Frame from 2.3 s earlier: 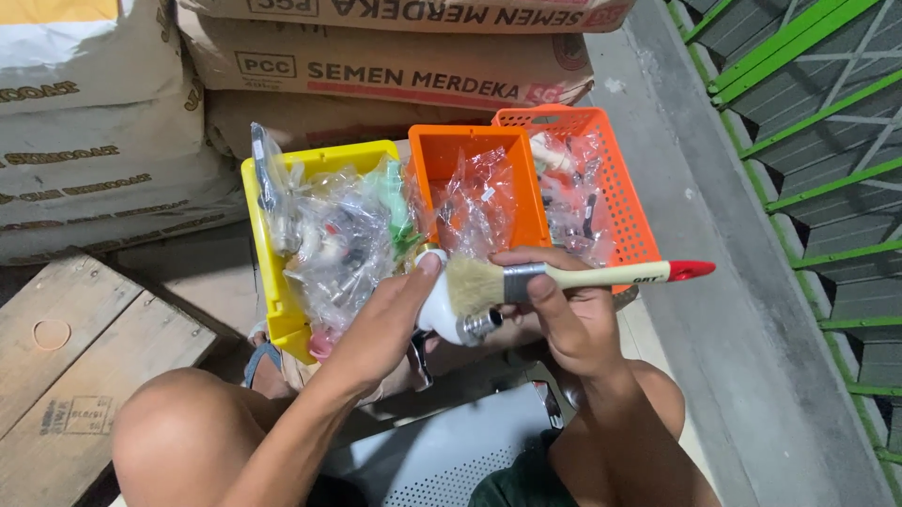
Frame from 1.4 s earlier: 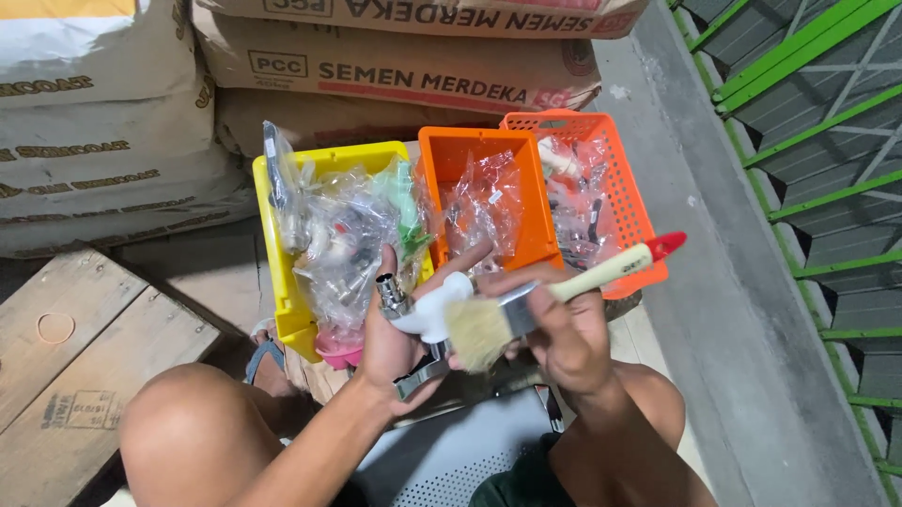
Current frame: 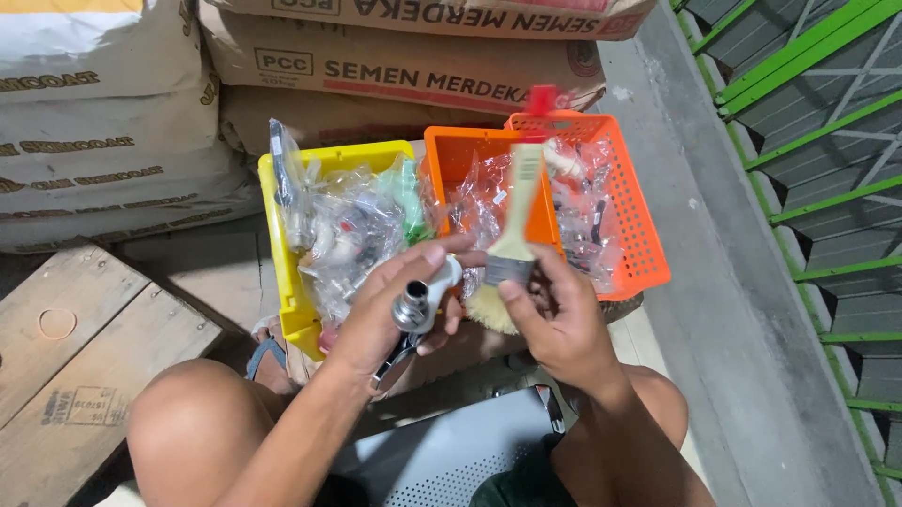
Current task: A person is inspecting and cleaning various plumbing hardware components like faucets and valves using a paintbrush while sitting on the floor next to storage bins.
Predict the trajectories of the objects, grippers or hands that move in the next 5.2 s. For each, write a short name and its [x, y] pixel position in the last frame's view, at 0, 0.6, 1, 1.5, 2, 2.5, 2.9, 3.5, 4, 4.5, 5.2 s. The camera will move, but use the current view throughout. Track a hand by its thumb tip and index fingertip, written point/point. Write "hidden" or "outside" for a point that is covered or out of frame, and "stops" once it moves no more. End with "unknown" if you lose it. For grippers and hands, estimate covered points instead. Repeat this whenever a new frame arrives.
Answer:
paintbrush with cream handle and red tip: [519, 214] [379, 215] [381, 219] [451, 261] [448, 251] [408, 226] [396, 215] [396, 218] [440, 217] [483, 215] [483, 215]
white faucet with chrome handle: [427, 301] [436, 305] [471, 291] [518, 288] [529, 276] [529, 274] [591, 240] [516, 243] [627, 240] [594, 269] [560, 272]
clear plastic bag: [482, 206] [482, 206] [482, 206] [482, 206] [482, 206] [482, 206] [482, 206] [477, 214] [592, 166] [553, 180] [467, 230]
left hand: [432, 245]/[468, 232] [439, 252]/[443, 209] [425, 252]/[427, 199] [464, 289]/[403, 167] [469, 287]/[347, 172] [444, 268]/[314, 156] [415, 250]/[295, 127] [418, 250]/[305, 139] [510, 228]/[506, 153] [508, 272]/[505, 194] [400, 196]/[418, 195]
right hand: [505, 288]/[499, 255] [436, 357]/[449, 261] [482, 312]/[471, 266] [523, 281]/[497, 273] [544, 260]/[493, 250] [554, 244]/[510, 242] [569, 217]/[553, 188] [499, 240]/[486, 214] [632, 212]/[618, 177] [594, 238]/[558, 199] [606, 215]/[506, 222]

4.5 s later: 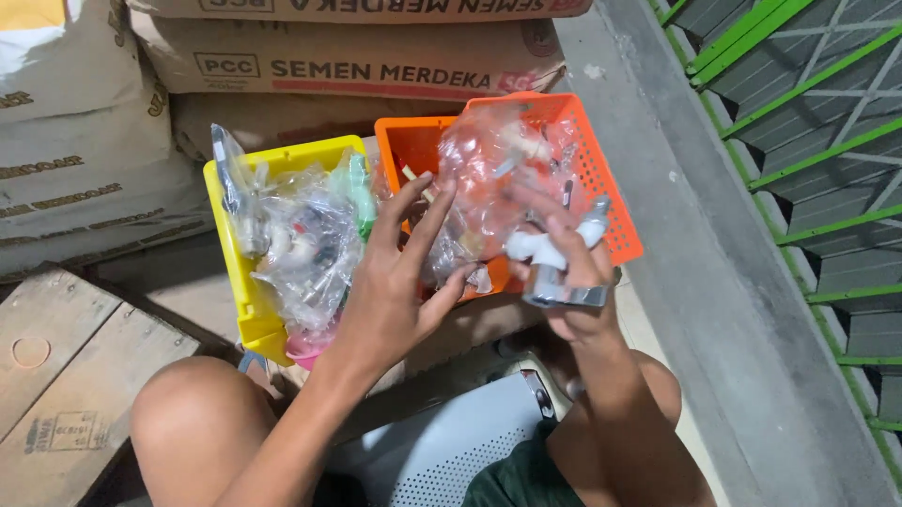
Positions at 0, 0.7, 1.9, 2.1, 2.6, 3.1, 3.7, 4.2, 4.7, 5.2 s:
white faucet with chrome handle: [558, 253] [524, 259] [533, 341] [470, 293] [457, 286] [469, 272] [459, 272] [430, 271] [425, 260] [437, 283]
clear plastic bag: [496, 166] [411, 225] [404, 234] [413, 223] [411, 236] [436, 272] [419, 302] [409, 299] [407, 298] [427, 314]
left hand: [470, 264]/[454, 183] [344, 195]/[364, 192] [372, 230]/[364, 260] [384, 239]/[365, 264] [393, 233]/[366, 267] [462, 302]/[429, 278] [437, 273]/[432, 220] [400, 245]/[410, 213] [399, 232]/[412, 212] [423, 274]/[422, 220]
right hand: [554, 222]/[519, 184] [563, 197]/[468, 212] [572, 398]/[477, 332] [474, 324]/[446, 300] [467, 308]/[462, 298] [473, 285]/[469, 252] [482, 271]/[472, 238] [454, 303]/[463, 282] [450, 360]/[458, 343] [483, 285]/[475, 279]

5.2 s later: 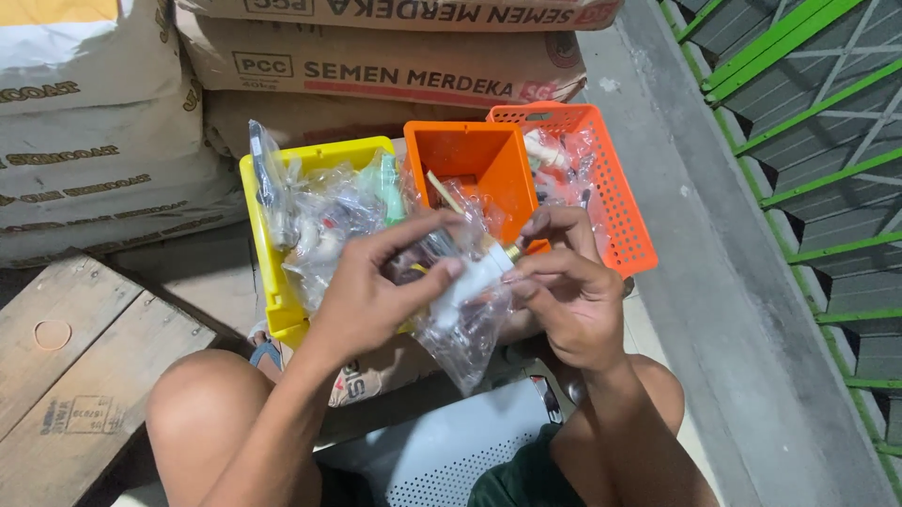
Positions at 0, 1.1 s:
white faucet with chrome handle: [468, 282] [621, 165]
clear plastic bag: [465, 307] [612, 160]
left hand: [455, 273]/[454, 222] [354, 212]/[339, 170]
right hand: [514, 284]/[506, 279] [650, 164]/[649, 164]

